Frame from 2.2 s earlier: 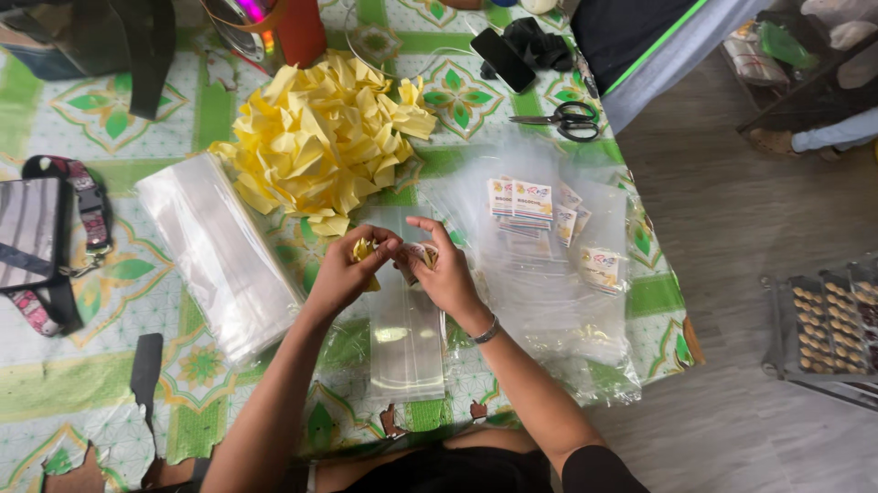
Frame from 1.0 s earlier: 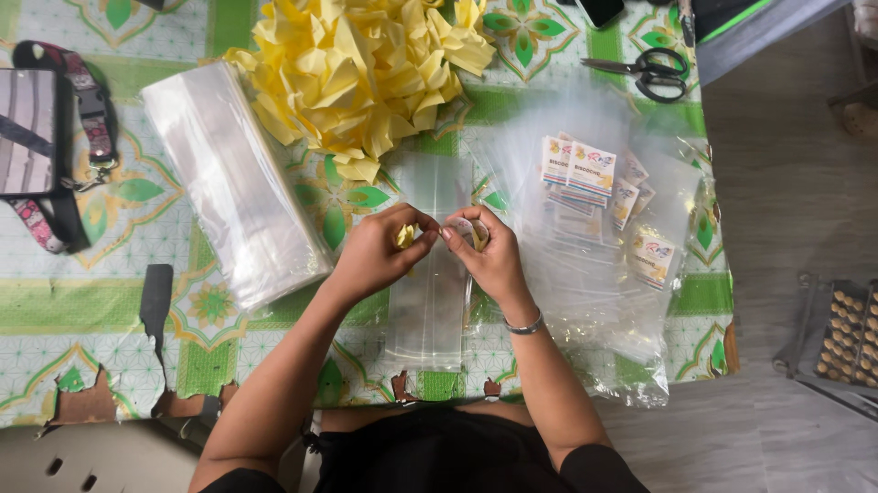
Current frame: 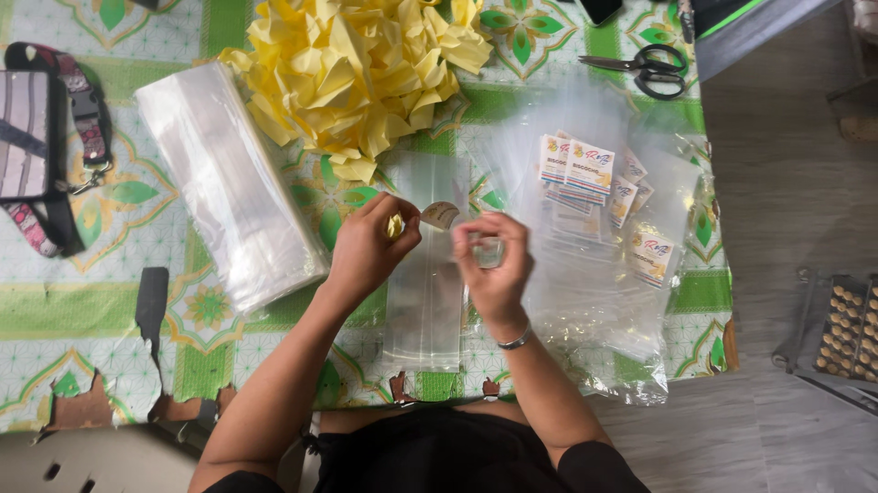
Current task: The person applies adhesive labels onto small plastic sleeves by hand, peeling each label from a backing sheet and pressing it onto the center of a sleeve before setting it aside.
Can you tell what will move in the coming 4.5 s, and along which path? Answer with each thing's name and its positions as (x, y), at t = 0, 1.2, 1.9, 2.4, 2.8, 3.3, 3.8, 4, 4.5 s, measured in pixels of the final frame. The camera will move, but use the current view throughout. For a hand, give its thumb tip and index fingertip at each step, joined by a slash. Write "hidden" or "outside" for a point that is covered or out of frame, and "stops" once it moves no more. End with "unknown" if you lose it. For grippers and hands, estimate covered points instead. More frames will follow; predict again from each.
printed product label: (439, 215) (440, 210) (440, 204) (420, 238) (421, 231) (419, 224) (419, 238) (404, 279) (407, 285)
printed product label: hidden hidden hidden (489, 278) (487, 282) (480, 256) (501, 287) (505, 312) (506, 294)
crumpled yellow backing paper: (395, 226) (314, 209) (400, 240) (371, 231) (368, 223) (363, 218) (355, 239) (343, 281) (346, 303)
left hand: (417, 225)/(409, 217) (368, 206)/(355, 195) (429, 238)/(406, 219) (401, 245)/(392, 242) (397, 236)/(389, 238) (396, 231)/(389, 232) (390, 252)/(377, 255) (377, 292)/(366, 294) (381, 303)/(373, 300)
right hand: (453, 231)/(482, 209) (469, 215)/(483, 198) (460, 218)/(473, 198) (466, 276)/(475, 246) (466, 277)/(479, 247) (459, 251)/(471, 223) (471, 284)/(486, 253) (477, 306)/(489, 276) (469, 295)/(481, 264)

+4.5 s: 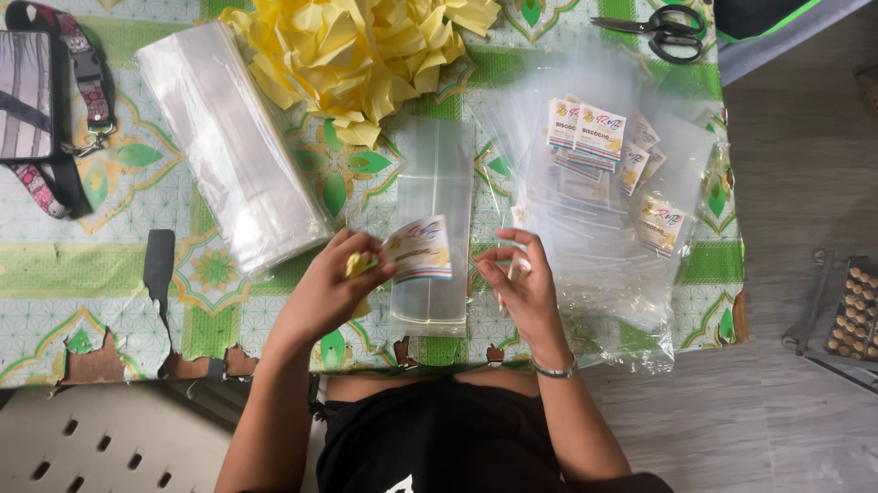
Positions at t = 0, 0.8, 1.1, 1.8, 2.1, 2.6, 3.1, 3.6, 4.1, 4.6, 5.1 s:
printed product label: (420, 249) (437, 238) (436, 248) (449, 239) (522, 212) (601, 137) stops
printed product label: (519, 267) hidden hidden hidden (574, 245) (655, 193) (494, 239) (485, 233) (488, 229) stops
clear plastic sleeve: (432, 226) (432, 226) (432, 226) (448, 228) (524, 199) (602, 135) stops
crumpled yellow backing paper: (358, 266) (402, 232) (403, 220) (405, 189) (394, 187) (406, 190) (426, 226) stops
left hand: (392, 267)/(384, 265) (415, 242)/(396, 224) (399, 193)/(386, 184) (431, 181)/(404, 181) (427, 163)/(410, 165) (436, 173)/(422, 173) (467, 236)/(470, 231) (465, 234)/(456, 225) (469, 228)/(460, 224) (462, 231)/(463, 222) (457, 225)/(455, 218)
right hand: (481, 266)/(495, 236) (450, 252)/(462, 228) (452, 260)/(458, 233) (465, 240)/(480, 238) (548, 226)/(560, 204) (628, 186)/(665, 156) (471, 241)/(496, 179) (470, 236)/(473, 223) (473, 228)/(473, 221) (471, 227)/(477, 217) (469, 223)/(474, 214)

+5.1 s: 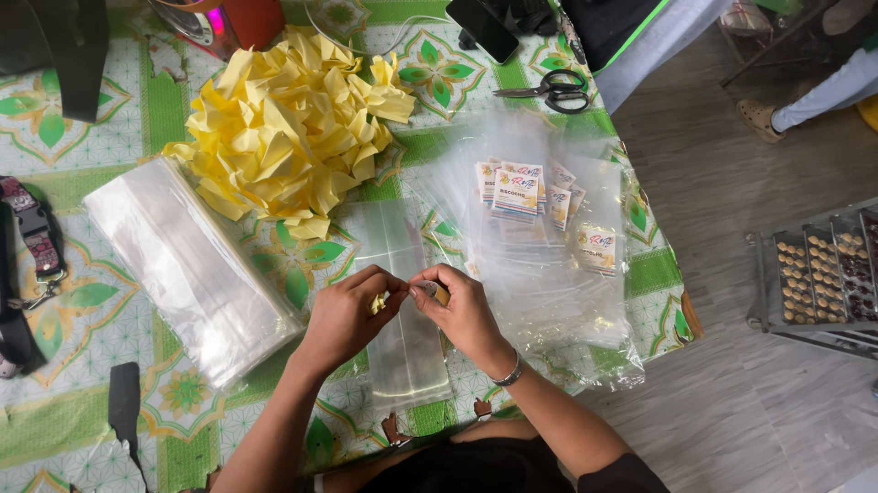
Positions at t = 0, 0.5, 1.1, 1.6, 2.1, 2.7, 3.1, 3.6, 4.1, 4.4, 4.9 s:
printed product label: (428, 289) (389, 260) (400, 265) (389, 255) (409, 285) (385, 317) (389, 325) (392, 313) (411, 301) (519, 222) (492, 201)
clear plastic sleeve: (399, 304) (399, 304) (399, 304) (399, 304) (399, 304) (399, 304) (399, 304) (384, 302) (395, 290) (525, 199) (495, 187)
clear plastic sleeve: hidden hidden hidden hidden hidden hidden hidden hidden hidden (371, 315) (361, 301)
crumpled yellow backing paper: (379, 303) (346, 280) (357, 284) (366, 301) (388, 319) (346, 330) (360, 305) (351, 256) hidden hidden hidden
left hand: (401, 297)/(398, 291) (368, 268)/(361, 262) (376, 278)/(375, 268) (405, 303)/(368, 287) (404, 301)/(392, 294) (366, 320)/(360, 317) (371, 305)/(346, 301) (371, 252)/(342, 246) (327, 103)/(266, 41) (373, 281)/(310, 237) (363, 295)/(304, 230)
right hand: (413, 292)/(416, 282) (392, 285)/(403, 273) (405, 276)/(412, 271) (434, 267)/(437, 273) (432, 279)/(434, 290) (408, 316)/(426, 321) (408, 327)/(422, 301) (408, 313)/(426, 296) (441, 299)/(442, 281) (556, 218)/(572, 199) (518, 218)/(535, 197)

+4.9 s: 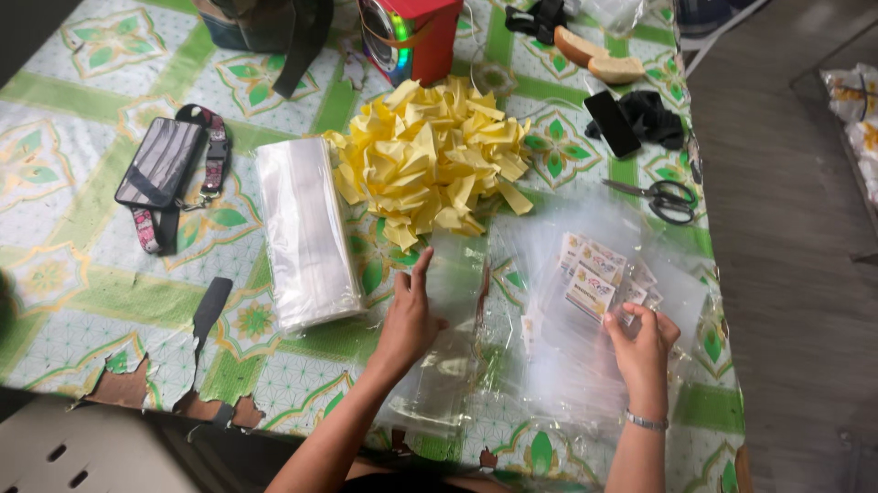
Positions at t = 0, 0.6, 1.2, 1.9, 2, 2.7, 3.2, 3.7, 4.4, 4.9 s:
printed product label: (591, 289) (594, 291) (593, 295) (598, 289) (599, 291) (613, 301) stops
clear plastic sleeve: (594, 283) (594, 287) (594, 291) (598, 285) (599, 287) (613, 297) stops
clear plastic sleeve: (442, 329) (293, 183) (307, 234) (267, 227) (264, 232) (371, 315) (465, 405) (410, 331) hidden hidden
left hand: (443, 326)/(426, 251) (295, 214)/(242, 152) (282, 171)/(235, 121) (229, 165)/(222, 175) (244, 197)/(231, 205) (314, 320)/(324, 304) (435, 411)/(449, 414) (394, 310)/(346, 269) (266, 244)/(220, 200) (520, 304)/(541, 287)
right hand: (606, 320)/(629, 308) (608, 319)/(645, 308) (607, 319)/(632, 311) (612, 315)/(629, 310) (613, 316)/(629, 311) (688, 338)/(666, 340) (563, 339)/(535, 330) (448, 327)/(458, 306) (641, 368)/(640, 361) (686, 341)/(697, 336)

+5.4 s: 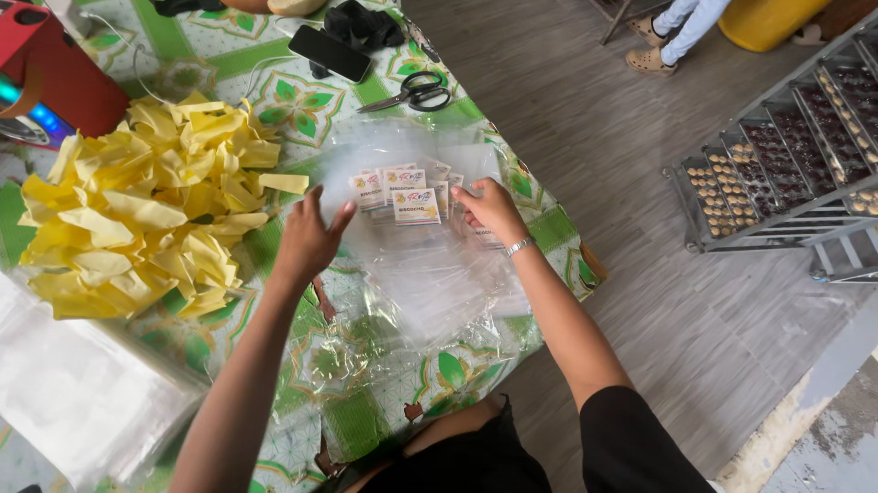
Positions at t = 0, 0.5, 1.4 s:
printed product label: (416, 205) (410, 197) (312, 313)
clear plastic sleeve: (416, 204) (410, 196) (309, 311)
stack of labeled plastic sleeves: (416, 226) (407, 221) (307, 317)
left hand: (353, 205)/(319, 184) (385, 216)/(318, 175) (278, 326)/(244, 255)
right hand: (455, 191)/(473, 189) (414, 206)/(420, 190) (360, 252)/(333, 255)

